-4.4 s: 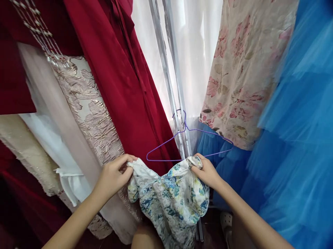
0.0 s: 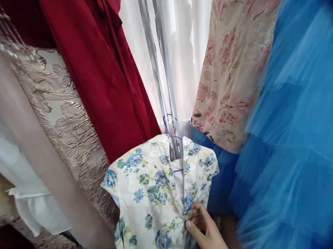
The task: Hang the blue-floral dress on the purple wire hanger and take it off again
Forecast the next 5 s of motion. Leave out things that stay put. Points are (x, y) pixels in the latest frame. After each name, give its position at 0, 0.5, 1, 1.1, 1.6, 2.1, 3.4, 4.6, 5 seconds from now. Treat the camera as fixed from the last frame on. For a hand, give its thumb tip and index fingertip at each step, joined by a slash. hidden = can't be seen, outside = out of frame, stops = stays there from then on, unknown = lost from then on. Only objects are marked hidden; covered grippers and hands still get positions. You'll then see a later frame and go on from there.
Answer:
blue-floral white dress: (159, 197) (161, 187) (161, 194) (162, 193) (167, 188) (169, 189) (164, 178) (222, 223) (178, 217)
right hand: (189, 220)/(189, 211) (175, 203)/(176, 212) (174, 212)/(178, 225) (177, 213)/(183, 227) (177, 218)/(180, 234) (168, 152)/(168, 161) (173, 203)/(173, 207) (227, 178)/(220, 179) (195, 159)/(190, 161)

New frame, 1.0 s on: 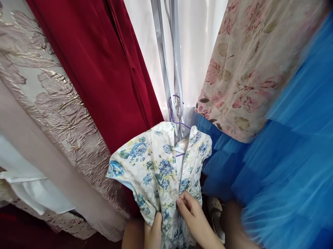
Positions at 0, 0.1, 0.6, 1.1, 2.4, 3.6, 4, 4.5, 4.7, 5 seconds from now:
blue-floral white dress: (164, 180) (164, 179) (170, 175) (173, 176) (167, 165) (233, 212) (184, 204) (157, 190) (157, 189) (162, 193)
left hand: (159, 206)/(154, 196) (155, 204)/(139, 197) (186, 213)/(188, 225) (192, 223)/(188, 233) (110, 152)/(111, 158) (189, 229)/(188, 214) (138, 219)/(133, 223) (111, 153)/(108, 159) (114, 144)/(113, 149) (137, 133)/(139, 134)
right hand: (178, 198)/(182, 209) (181, 198)/(187, 211) (183, 204)/(185, 218) (174, 138)/(174, 147) (176, 189)/(177, 193) (251, 169)/(237, 169) (203, 147)/(196, 149) (194, 157)/(195, 167) (194, 158)/(197, 168) (190, 159)/(196, 171)

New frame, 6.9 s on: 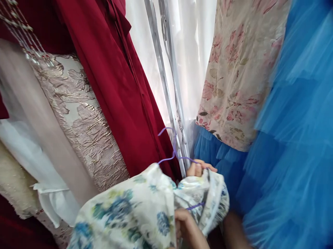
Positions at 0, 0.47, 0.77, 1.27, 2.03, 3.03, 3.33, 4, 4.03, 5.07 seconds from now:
blue-floral white dress: (151, 211) (168, 199) (176, 193) (186, 187) (190, 181) (193, 181) (194, 182) (194, 173) (193, 173) (224, 228)
purple wire hanger: (175, 163) (181, 151) (183, 146) (186, 139) stops

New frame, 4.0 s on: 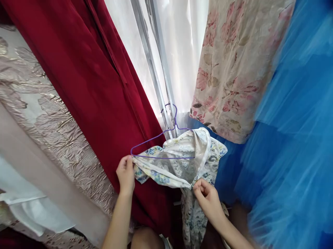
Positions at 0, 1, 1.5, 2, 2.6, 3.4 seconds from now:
blue-floral white dress: (187, 169) (219, 231) (197, 225) (180, 221) (168, 205) (166, 208)
left hand: (133, 156)/(134, 157) (207, 228)/(211, 221) unknown

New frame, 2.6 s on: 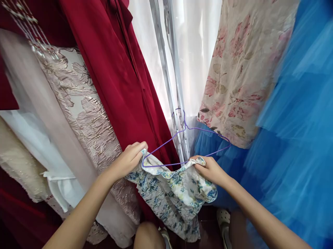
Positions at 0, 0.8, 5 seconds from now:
blue-floral white dress: (174, 194) (172, 197) (174, 186)
right hand: (196, 165)/(190, 165) (190, 164)/(188, 167) (194, 203)/(196, 205)

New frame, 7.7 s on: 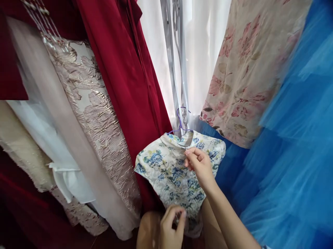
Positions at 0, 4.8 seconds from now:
blue-floral white dress: (178, 173) (186, 171)
left hand: (185, 214)/(186, 216) (151, 139)/(146, 138)
right hand: (186, 151)/(185, 158) (224, 126)/(224, 136)

